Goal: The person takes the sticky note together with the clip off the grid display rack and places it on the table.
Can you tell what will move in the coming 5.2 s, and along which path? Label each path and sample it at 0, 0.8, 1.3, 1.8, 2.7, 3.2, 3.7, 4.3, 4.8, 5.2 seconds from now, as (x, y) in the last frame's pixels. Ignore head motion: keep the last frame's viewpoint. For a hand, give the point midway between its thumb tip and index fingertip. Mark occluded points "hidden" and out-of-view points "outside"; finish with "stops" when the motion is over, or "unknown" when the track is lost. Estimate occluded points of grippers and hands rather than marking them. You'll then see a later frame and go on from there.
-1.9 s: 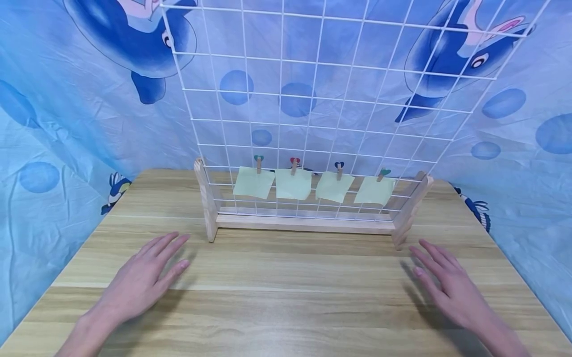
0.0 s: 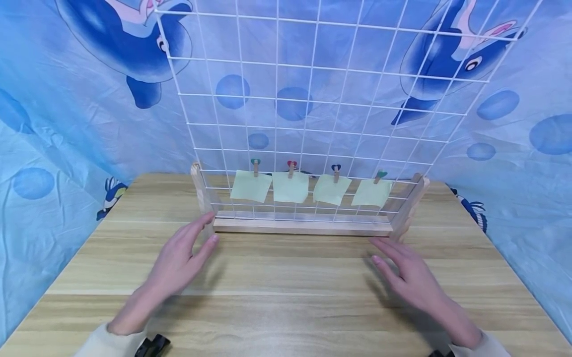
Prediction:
left hand: (209, 224) (217, 211) (219, 207) (217, 204) (222, 202) (229, 202) (231, 199) (232, 197) (237, 199) (239, 200)
right hand: (370, 251) (343, 241) (317, 228) (296, 219) (273, 195) (260, 182) (252, 171) (248, 165) stops

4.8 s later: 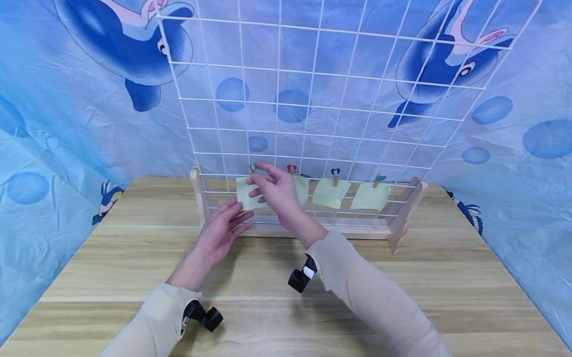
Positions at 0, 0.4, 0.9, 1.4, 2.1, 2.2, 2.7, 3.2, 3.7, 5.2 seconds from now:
pale green sticky note: (249, 193) (250, 194) (250, 195) (251, 195) (251, 197) (251, 197) (251, 199) (247, 205) (244, 206) (213, 230)
wooden clip with teal heart: (253, 169) (254, 168) (255, 168) (256, 169) (256, 168) (256, 167) (257, 169) (265, 178) (280, 196) (362, 224)
left hand: (237, 202) (238, 204) (239, 204) (239, 205) (240, 207) (239, 207) (236, 209) (229, 215) (224, 217) (192, 241)
right hand: (247, 168) (246, 166) (250, 166) (251, 166) (249, 166) (249, 165) (248, 168) (258, 177) (272, 197) (357, 225)

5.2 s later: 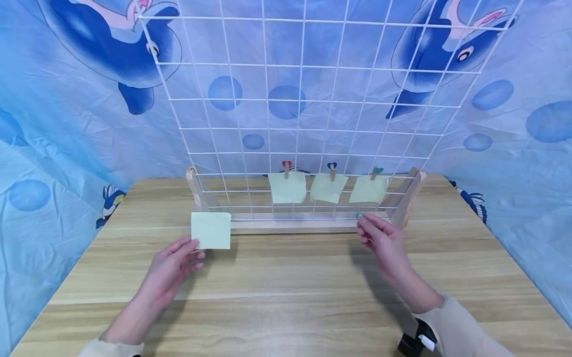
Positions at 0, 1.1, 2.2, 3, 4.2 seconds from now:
pale green sticky note: (211, 230) (206, 255) (199, 273) (202, 280) (202, 280)
wooden clip with teal heart: (359, 218) (378, 242) (395, 253) (389, 261) hidden
left hand: (191, 241) (184, 266) (176, 279) (171, 278) (202, 258)
right hand: (355, 220) (372, 244) (391, 254) (393, 251) (375, 246)

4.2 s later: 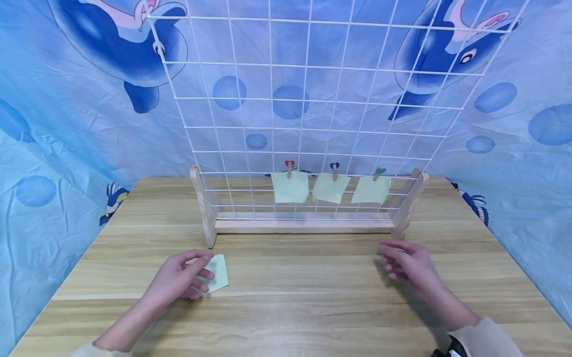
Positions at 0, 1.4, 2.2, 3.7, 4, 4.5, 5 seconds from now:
left hand: (205, 256) (239, 234) (261, 223) (276, 203) stops
right hand: (377, 247) (342, 233) (318, 212) (278, 173) stops

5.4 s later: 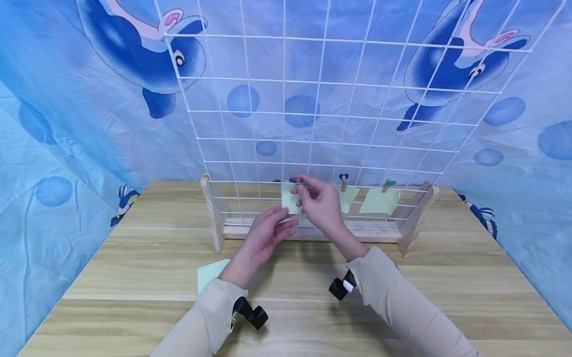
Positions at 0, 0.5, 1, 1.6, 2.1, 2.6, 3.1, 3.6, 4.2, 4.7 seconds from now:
pale green sticky note: (290, 198) (290, 199) (291, 200) (289, 201) (289, 204) (288, 209) (289, 212) (288, 215) (283, 226) (281, 237)
wooden clip with red heart: (299, 182) (298, 182) (300, 181) (299, 180) (298, 180) (303, 185) (311, 192) (319, 203) (335, 220) (351, 234)
left hand: (283, 210) (284, 211) (284, 211) (281, 213) (278, 216) (273, 221) (271, 223) (268, 228) (262, 237) (260, 247)
right hand: (290, 182) (290, 182) (291, 181) (290, 180) (289, 180) (294, 185) (302, 193) (311, 203) (328, 221) (347, 235)

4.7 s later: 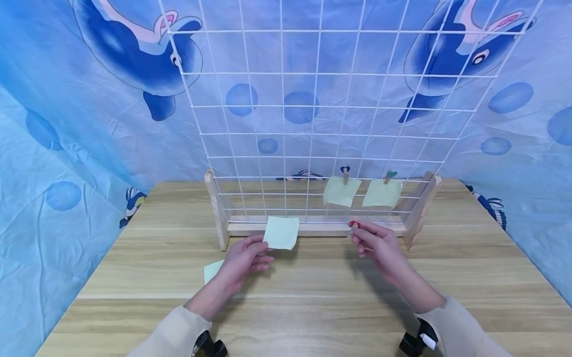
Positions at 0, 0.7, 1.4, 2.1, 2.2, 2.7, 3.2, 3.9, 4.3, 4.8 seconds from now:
pale green sticky note: (282, 232) (280, 249) (281, 261) (289, 265) stops
wooden clip with red heart: (352, 228) (383, 246) (416, 267) (426, 279) (427, 279) (417, 272) (417, 272) hidden hidden hidden
left hand: (262, 243) (258, 255) (257, 266) (254, 269) (254, 268) (252, 267) (257, 263) (280, 249) (293, 241) (307, 221)
right hand: (348, 229) (379, 248) (414, 267) (424, 280) (425, 279) (431, 273) (423, 265) (390, 252) (376, 244) (361, 223)

